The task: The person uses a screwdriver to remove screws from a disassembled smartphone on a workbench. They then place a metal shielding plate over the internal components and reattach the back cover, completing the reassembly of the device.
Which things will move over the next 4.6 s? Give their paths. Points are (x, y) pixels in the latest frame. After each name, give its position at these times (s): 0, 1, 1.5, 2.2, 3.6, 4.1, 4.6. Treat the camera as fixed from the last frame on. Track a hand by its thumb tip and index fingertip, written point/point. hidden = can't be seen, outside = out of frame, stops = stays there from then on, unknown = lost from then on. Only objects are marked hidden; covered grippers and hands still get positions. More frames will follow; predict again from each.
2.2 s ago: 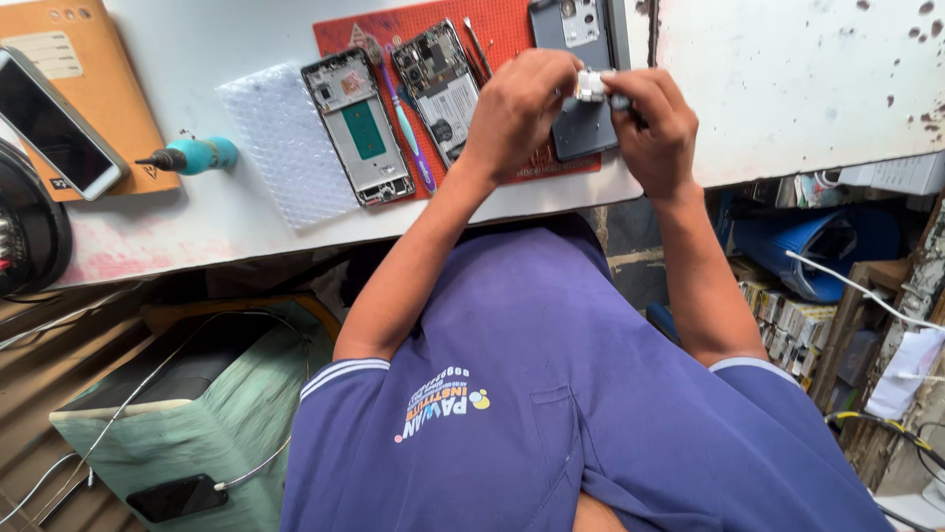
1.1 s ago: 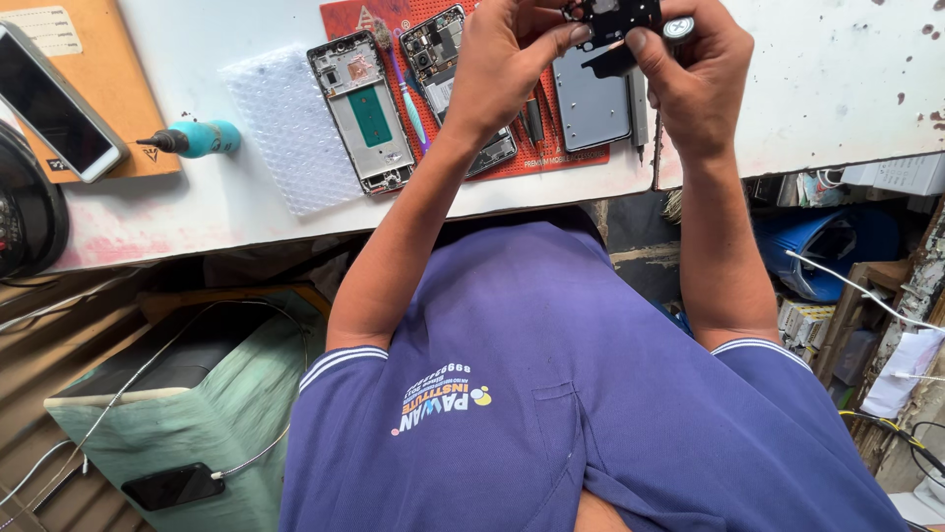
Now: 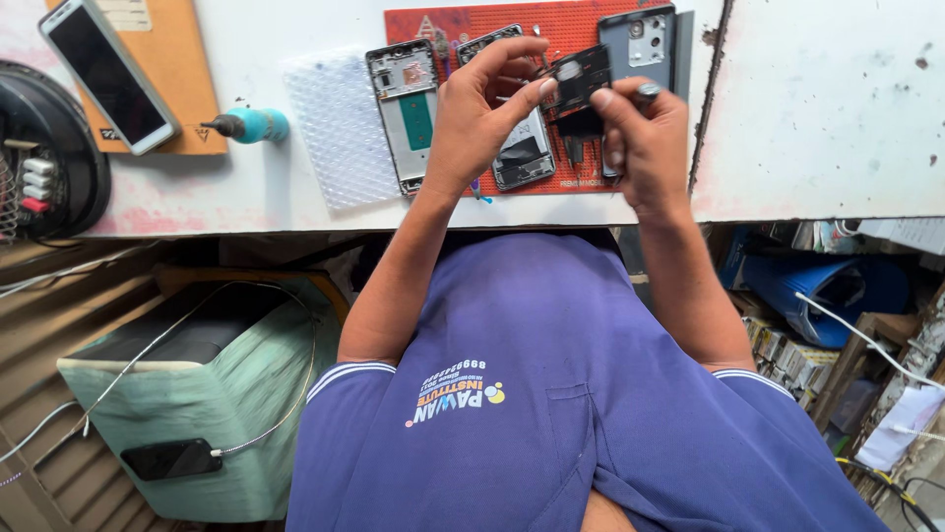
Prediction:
black metal shielding plate: (577, 80) (503, 45) (555, 116) hidden (486, 52) (485, 49) (481, 47)
silver-capped precision screwdriver: (645, 96) (569, 95) (572, 92) (801, 465) (522, 17) (519, 25) (507, 47)
left hand: (545, 82)/(542, 51) (482, 29)/(475, 23) (513, 109)/(519, 89) (520, 370)/(556, 356) (467, 83)/(455, 31) (465, 82)/(453, 27) (469, 69)/(451, 36)
right hand: (598, 97)/(601, 96) (541, 103)/(544, 81) (525, 131)/(549, 67) (693, 420)/(675, 381) (493, 29)/(495, 7) (502, 40)/(504, 8) (492, 55)/(490, 26)

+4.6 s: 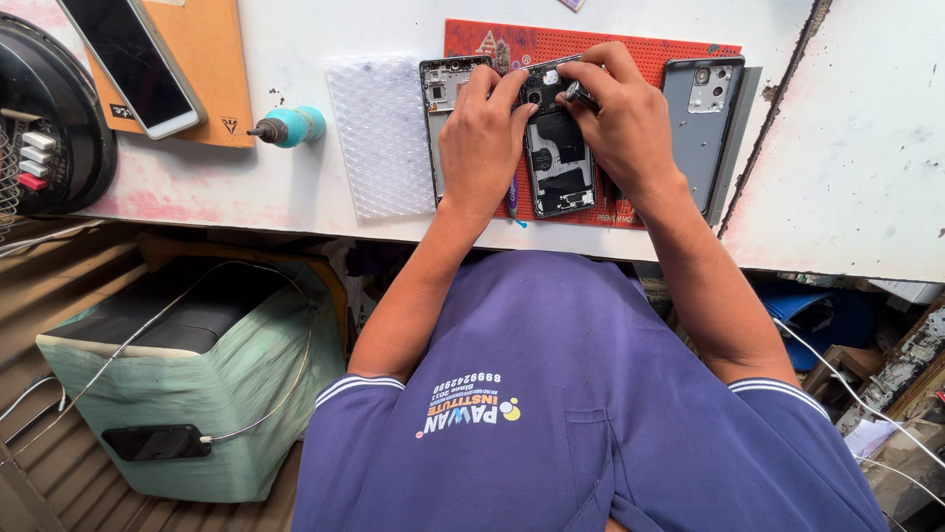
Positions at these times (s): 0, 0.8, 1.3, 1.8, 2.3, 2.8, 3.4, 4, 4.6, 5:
silver-capped precision screwdriver: (577, 93) (567, 137) (573, 137) (570, 138) (571, 136) (610, 121) (602, 132) (599, 146) (624, 105) (763, 158)
left hand: (533, 108)/(521, 73) (532, 128)/(526, 101) (538, 133)/(529, 105) (543, 137)/(529, 105) (531, 118)/(522, 93) (532, 106)/(521, 75) (546, 107)/(540, 71) (554, 125)/(557, 75) (555, 123)/(557, 76) (557, 127)/(552, 87)
right hand: (559, 98)/(564, 70) (581, 134)/(547, 97) (591, 130)/(562, 100) (585, 132)/(551, 98) (585, 129)/(549, 96) (623, 118)/(594, 79) (619, 128)/(586, 80) (619, 144)/(587, 98) (618, 110)/(614, 69) (758, 161)/(822, 117)

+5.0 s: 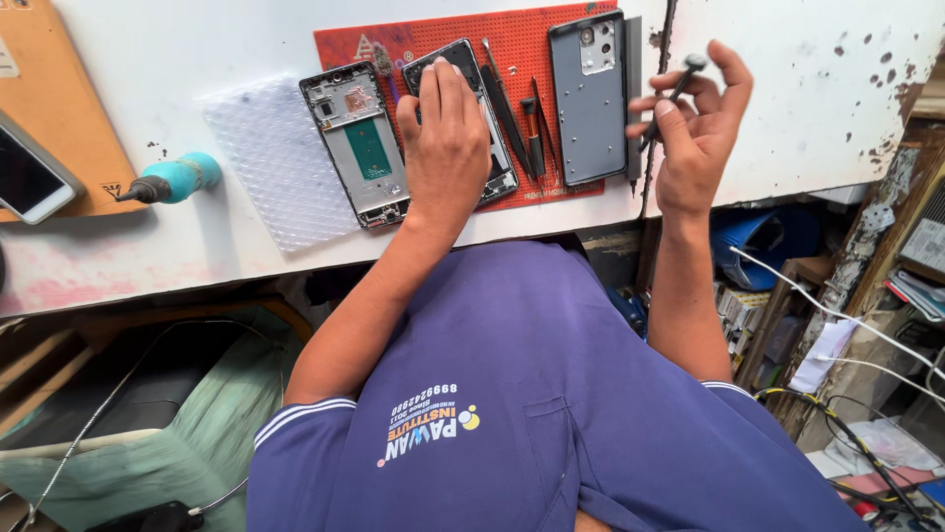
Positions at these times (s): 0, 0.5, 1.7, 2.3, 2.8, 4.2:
black metal shielding plate: (444, 66) (449, 61) (464, 57) stops
silver-capped precision screwdriver: (672, 98) (627, 88) (559, 85) stops
phone display assembly with green patch: (357, 145) (357, 145) (391, 129) (408, 176) (502, 114) (356, 202)
bubble wrap sheet: (273, 164) (273, 164) (273, 164) (311, 165) (322, 212) (305, 327)
left hand: (462, 111)/(446, 71) (473, 91)/(462, 92) (401, 333)/(400, 315) (377, 226)/(247, 252) (353, 305)/(344, 213) (388, 311)/(339, 309)
right hand: (663, 102)/(712, 46) (623, 117)/(647, 59) (442, 238)/(429, 217) (444, 286)/(424, 292) (602, 192)/(578, 173) (399, 319)/(381, 326)

